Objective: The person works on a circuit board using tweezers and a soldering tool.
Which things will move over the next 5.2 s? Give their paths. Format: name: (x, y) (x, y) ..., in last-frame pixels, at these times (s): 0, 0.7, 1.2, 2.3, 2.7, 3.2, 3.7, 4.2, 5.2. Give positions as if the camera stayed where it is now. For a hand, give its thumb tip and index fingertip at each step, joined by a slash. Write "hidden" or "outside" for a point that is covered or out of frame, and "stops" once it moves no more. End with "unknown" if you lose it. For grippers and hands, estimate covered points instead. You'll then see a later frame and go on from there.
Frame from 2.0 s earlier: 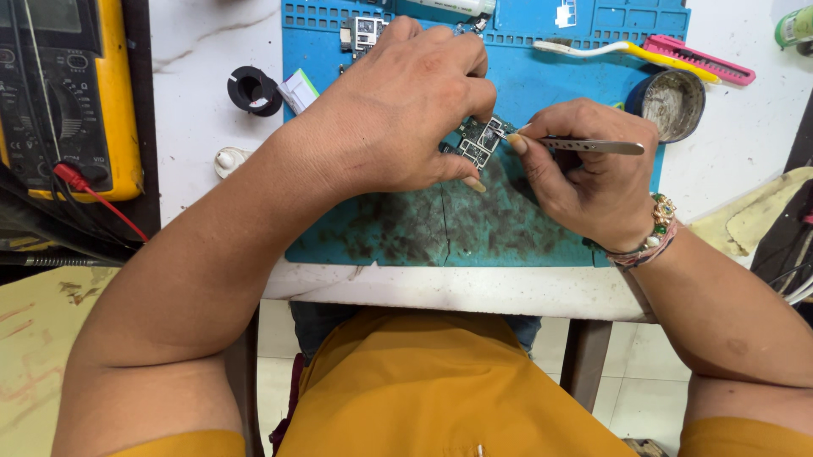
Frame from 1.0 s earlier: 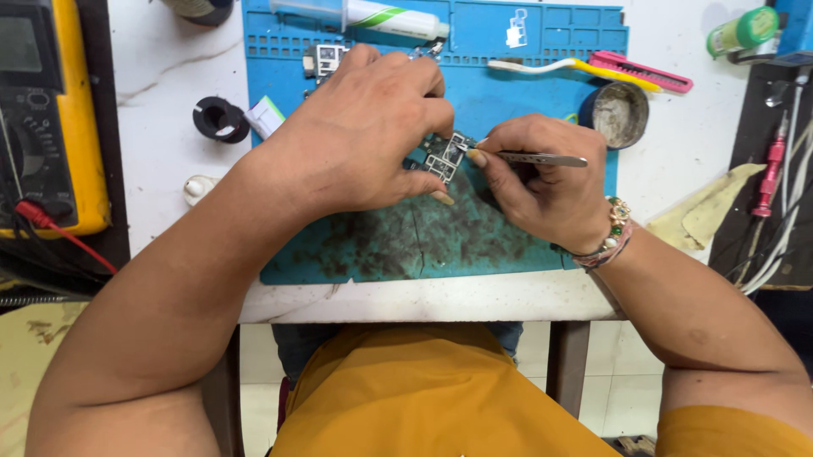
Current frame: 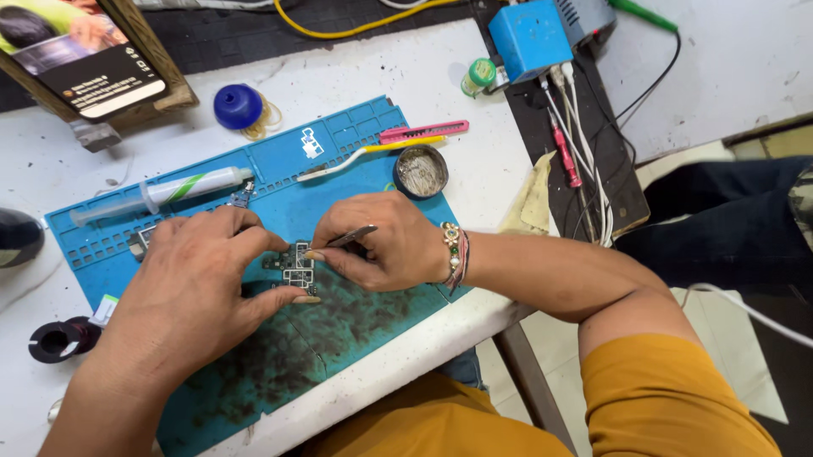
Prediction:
metal curved-tip tweezers: (340, 240) (361, 243) (364, 248) (373, 232) (371, 248) (360, 261) stops
left hand: (295, 302)/(272, 253) (305, 302)/(280, 256) (306, 304)/(278, 257) (313, 310)/(248, 258) (285, 309)/(271, 259) (292, 309)/(267, 270) stops
right hand: (322, 260)/(322, 249) (331, 254)/(332, 248) (331, 256)/(332, 251) (336, 241)/(338, 232) (331, 261)/(331, 253) (328, 275)/(324, 265) stops

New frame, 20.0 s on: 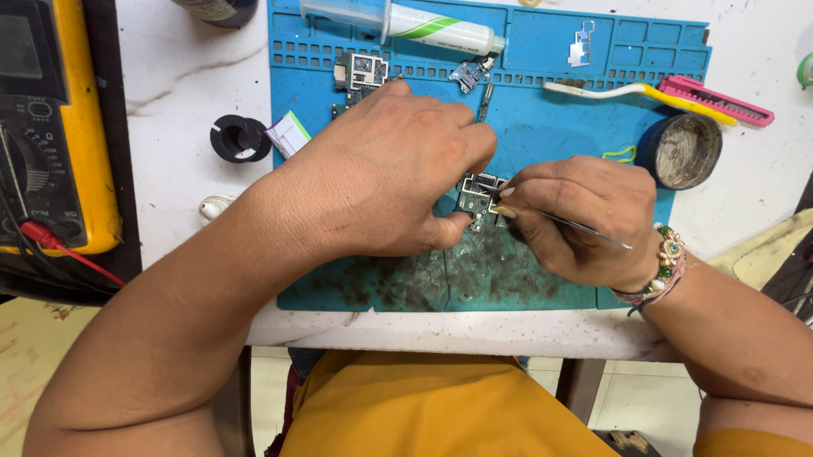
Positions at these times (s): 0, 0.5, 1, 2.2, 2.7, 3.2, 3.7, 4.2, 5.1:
metal curved-tip tweezers: (555, 218) (557, 219) (555, 221) (553, 227) (613, 167) (619, 166) (595, 187) (580, 204) (576, 204)
green phone circuit board with long arm: (480, 198) (480, 198) (479, 198) (480, 199) (493, 191) (484, 162) (489, 159) (489, 164) (492, 169)
left hand: (455, 221)/(454, 168) (457, 223)/(456, 170) (455, 222)/(456, 167) (455, 221)/(456, 168) (468, 222)/(448, 163) (458, 206)/(441, 173) (457, 207)/(479, 121) (449, 211)/(483, 135) (451, 207)/(485, 133)
right hand: (509, 202)/(516, 197) (509, 202)/(518, 197) (509, 202)/(514, 197) (506, 208)/(511, 203) (548, 163)/(560, 163) (557, 168)/(566, 162) (527, 185)/(544, 175) (515, 197)/(529, 191) (516, 198)/(529, 193)

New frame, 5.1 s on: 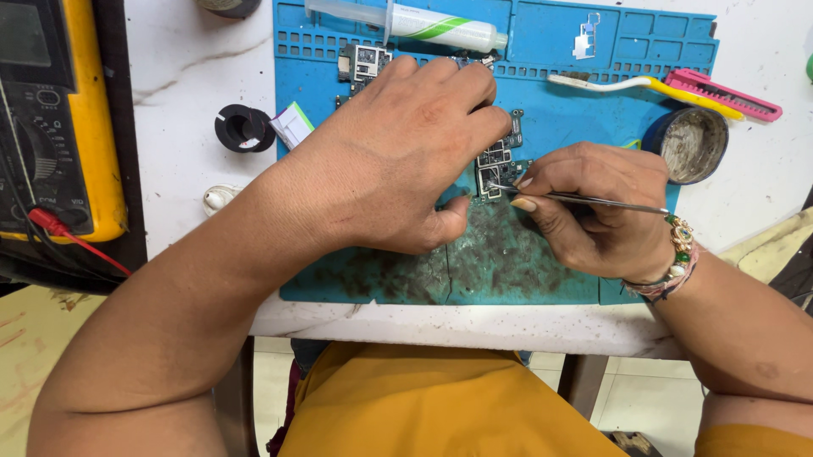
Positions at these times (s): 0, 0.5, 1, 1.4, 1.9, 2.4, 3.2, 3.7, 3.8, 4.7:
metal curved-tip tweezers: (579, 199) (573, 207) (572, 208) (583, 201) (635, 158) (681, 147) (648, 148) (631, 156) stops
green phone circuit board with long arm: (495, 163) (495, 164) (494, 164) (495, 164) (506, 176) stops
left hand: (454, 202)/(489, 127) (460, 208)/(491, 126) (460, 209)/(490, 128) (461, 209)/(492, 132) (497, 164)/(484, 173) (527, 145)/(484, 137) (513, 150)/(494, 132) (505, 141)/(483, 154) (498, 139)/(471, 159) (496, 186)/(502, 132)
right hand: (519, 193)/(532, 188) (521, 195)/(533, 193) (523, 190)/(534, 190) (526, 191)/(538, 188) (565, 170)/(578, 159) (623, 152)/(630, 127) (581, 151)/(594, 130) (563, 164)/(572, 153) stops

